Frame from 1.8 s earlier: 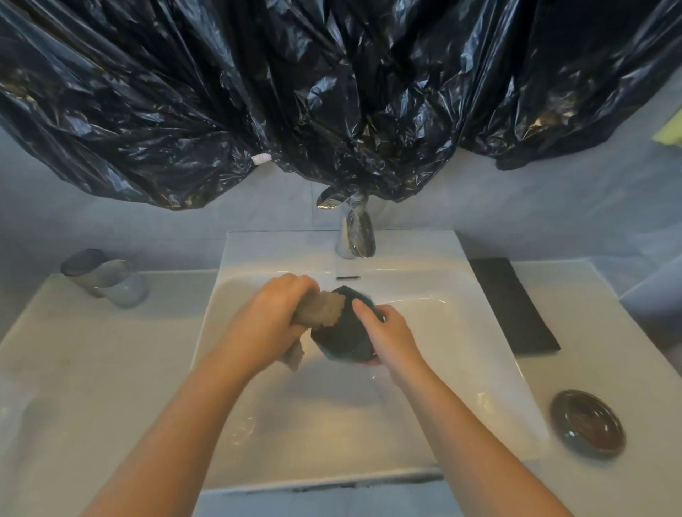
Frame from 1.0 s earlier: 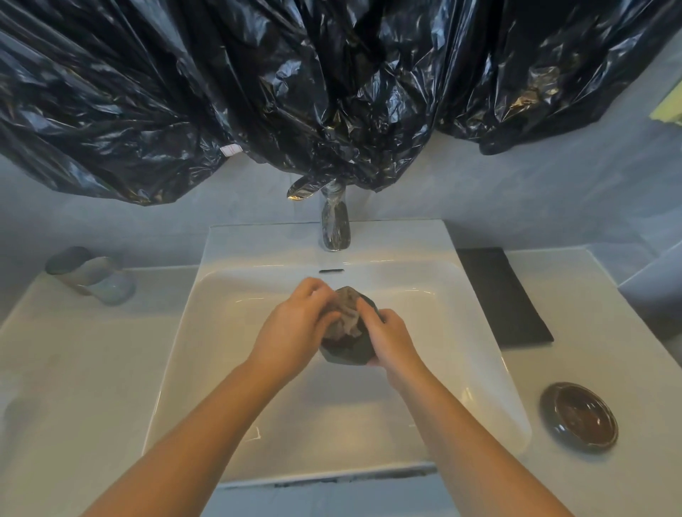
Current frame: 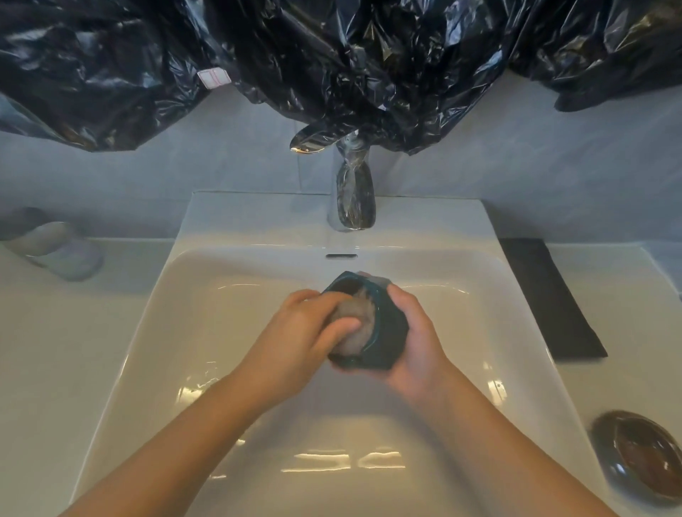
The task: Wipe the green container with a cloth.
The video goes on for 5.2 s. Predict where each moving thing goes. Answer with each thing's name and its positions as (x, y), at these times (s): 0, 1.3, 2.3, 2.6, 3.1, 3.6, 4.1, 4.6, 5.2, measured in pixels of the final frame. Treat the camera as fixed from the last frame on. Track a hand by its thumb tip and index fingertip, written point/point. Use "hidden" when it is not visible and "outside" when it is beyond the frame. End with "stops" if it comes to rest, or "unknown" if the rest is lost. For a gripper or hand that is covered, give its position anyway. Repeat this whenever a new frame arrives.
dark green hexagonal container: (364, 321) (345, 307) (345, 312) (345, 306) (350, 313) (350, 310) (352, 310) (363, 315) (351, 309)
gray-brown cloth: (354, 323) (333, 307) (346, 323) (340, 314) (348, 324) (350, 320) (350, 322) (352, 324) (330, 301)
left hand: (357, 318)/(361, 315) (358, 325)/(358, 288) (363, 342)/(355, 315) (360, 332)/(357, 308) (366, 341)/(360, 319) (373, 331)/(370, 302) (378, 332)/(370, 311) (351, 334)/(371, 310) (340, 305)/(359, 304)
right hand: (380, 285)/(348, 280) (358, 279)/(338, 267) (369, 277)/(324, 289) (369, 279)/(334, 283) (373, 278)/(332, 287) (370, 280)/(335, 283) (372, 285)/(347, 273) (379, 287)/(351, 273) (349, 291)/(348, 263)

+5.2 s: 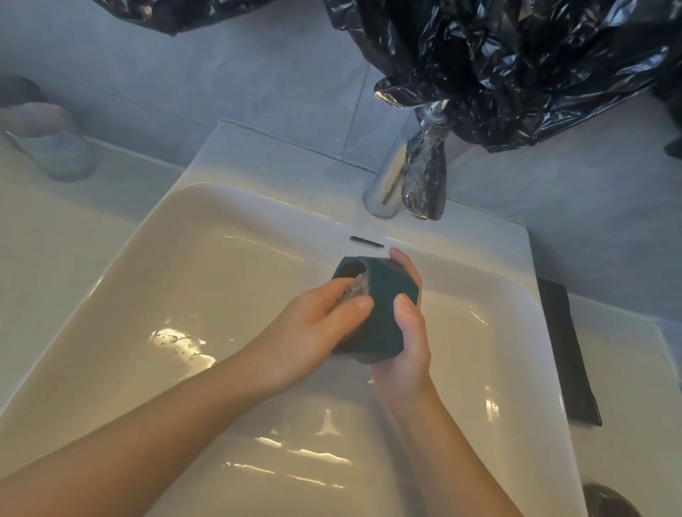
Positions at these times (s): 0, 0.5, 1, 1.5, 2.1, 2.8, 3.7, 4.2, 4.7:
dark green hexagonal container: (375, 307) (374, 313) (392, 305) (388, 308) (397, 303) (391, 309) (378, 316) stops
gray-brown cloth: (355, 291) (363, 320) (353, 282) (374, 297) (391, 296) (366, 314) (356, 309) (367, 298) (362, 312)
left hand: (371, 299)/(384, 303) (380, 340)/(384, 307) (347, 277)/(351, 256) (364, 315)/(396, 301) (360, 296)/(384, 285) (357, 312)/(372, 288) (359, 318)/(354, 305) (348, 321)/(376, 313) (376, 289)/(359, 276)
right hand: (388, 287)/(381, 253) (401, 282)/(355, 277) (425, 289)/(387, 254) (431, 288)/(380, 269) (445, 289)/(394, 265) (429, 287)/(367, 263) (413, 290)/(361, 267) (416, 285)/(360, 267) (416, 284)/(367, 263)

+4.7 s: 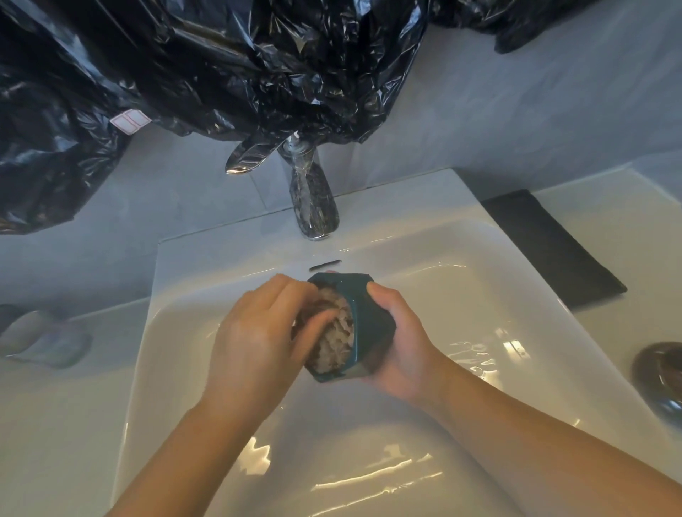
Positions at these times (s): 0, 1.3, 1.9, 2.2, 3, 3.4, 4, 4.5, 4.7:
dark green hexagonal container: (350, 325) (346, 327) (355, 310) (343, 313) (319, 340) (325, 352) (331, 364) (327, 337) (322, 364)
gray-brown cloth: (330, 333) (336, 341) (246, 325) (289, 337) (265, 330) (249, 321) (288, 340) (281, 327) (282, 344)
left hand: (328, 309)/(314, 305) (339, 313)/(350, 321) (198, 308)/(230, 291) (295, 298)/(307, 290) (283, 306)/(296, 307) (249, 311)/(253, 283) (321, 343)/(310, 303) (310, 325)/(296, 303) (309, 347)/(306, 312)
right hand: (361, 284)/(316, 290) (364, 295)/(330, 286) (379, 273)/(330, 275) (372, 280)/(324, 286) (337, 325)/(317, 292) (339, 329)/(316, 305) (336, 337)/(314, 303) (348, 321)/(322, 301) (338, 336)/(309, 318)

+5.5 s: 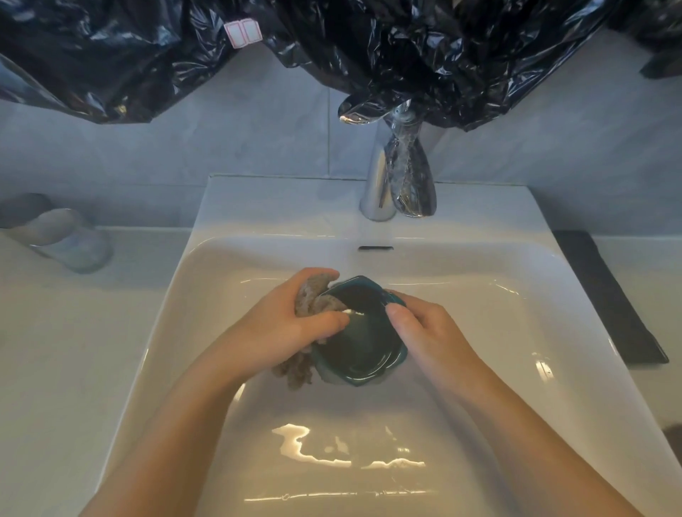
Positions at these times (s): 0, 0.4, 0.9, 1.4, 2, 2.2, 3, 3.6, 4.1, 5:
dark green hexagonal container: (359, 330) (352, 377) (366, 335) (360, 350) (361, 381) (361, 336) (358, 359) (355, 384) (349, 335) (366, 324)
gray-brown cloth: (311, 316) (315, 335) (315, 322) (316, 327) (316, 354) (313, 340) (308, 352) (303, 367) (301, 343) (293, 300)
left hand: (348, 320)/(346, 278) (349, 350)/(362, 320) (365, 309)/(355, 276) (342, 326)/(346, 285) (361, 350)/(369, 318) (343, 315)/(338, 283) (351, 332)/(352, 314) (363, 357)/(370, 329) (321, 319)/(315, 319) (274, 249)/(286, 249)
right hand: (387, 303)/(358, 308) (363, 332)/(339, 320) (393, 316)/(362, 294) (372, 320)/(357, 292) (364, 337)/(341, 319) (381, 312)/(369, 276) (386, 321)/(355, 297) (368, 344)/(340, 336) (333, 408)/(347, 274) (363, 360)/(363, 264)

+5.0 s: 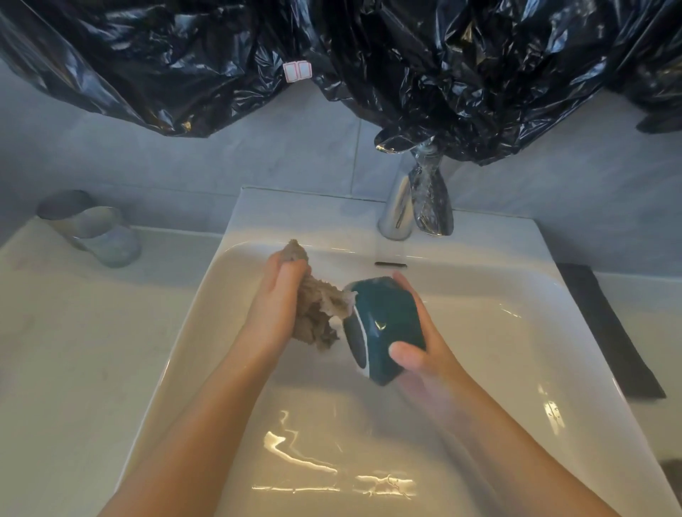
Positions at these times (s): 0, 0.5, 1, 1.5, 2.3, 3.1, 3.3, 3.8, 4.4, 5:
dark green hexagonal container: (384, 329) (388, 333) (398, 319) (400, 317) (417, 305) (418, 298) (434, 291) (386, 325) (397, 327) (393, 322)
gray-brown cloth: (315, 304) (360, 306) (396, 312) (385, 289) (384, 303) (362, 340) (385, 345) (346, 314) (375, 298) (363, 290)
left hand: (304, 256)/(312, 257) (350, 276)/(371, 275) (385, 300)/(404, 286) (380, 290)/(394, 268) (373, 306)/(402, 293) (362, 301)/(384, 297) (375, 316)/(389, 317) (345, 285)/(372, 282) (386, 319)/(394, 288) (366, 303)/(381, 289)
right hand: (383, 358)/(381, 276) (388, 337)/(362, 299) (398, 312)/(371, 290) (407, 297)/(382, 284) (446, 282)/(382, 282) (446, 286)/(398, 271) (451, 282)/(418, 271) (414, 311)/(366, 300) (412, 308)/(374, 298) (418, 301)/(369, 288)

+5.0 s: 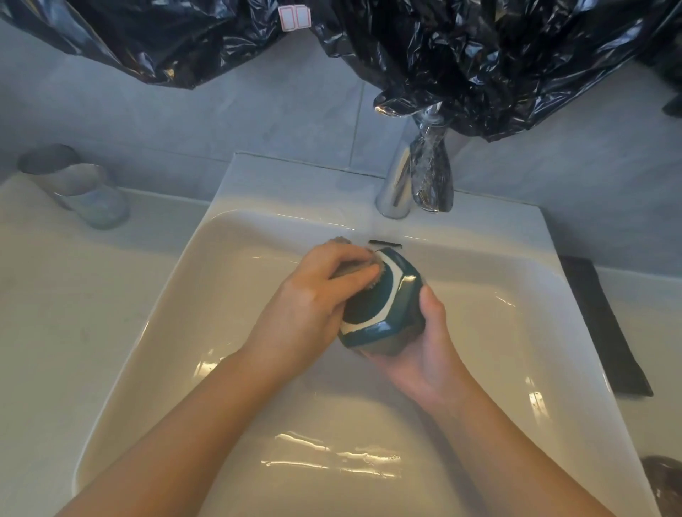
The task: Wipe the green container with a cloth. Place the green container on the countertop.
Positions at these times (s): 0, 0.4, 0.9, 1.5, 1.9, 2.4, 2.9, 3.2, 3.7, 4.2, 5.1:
dark green hexagonal container: (382, 302) (397, 297) (390, 294) (362, 345) (333, 357) (343, 334) (382, 371) (495, 381) outside (618, 276) (602, 277)
gray-brown cloth: (352, 265) (356, 275) (336, 253) (118, 284) (147, 304) (106, 331) (106, 331) (106, 331) hidden hidden hidden
left hand: (354, 279)/(371, 267) (335, 286)/(368, 272) (340, 285)/(357, 268) (103, 263)/(128, 239) (159, 320)/(151, 305) (142, 264)/(159, 249) (381, 297)/(373, 308) (482, 348)/(481, 349) outside (591, 254)/(575, 259) (594, 274)/(557, 259)
right hand: (408, 281)/(359, 266) (432, 275)/(371, 261) (423, 272)/(359, 263) (406, 331)/(356, 292) (363, 335)/(326, 306) (358, 321)/(341, 293) (339, 410)/(391, 285) (470, 421)/(502, 278) outside (642, 277)/(638, 280) (628, 306)/(623, 297)

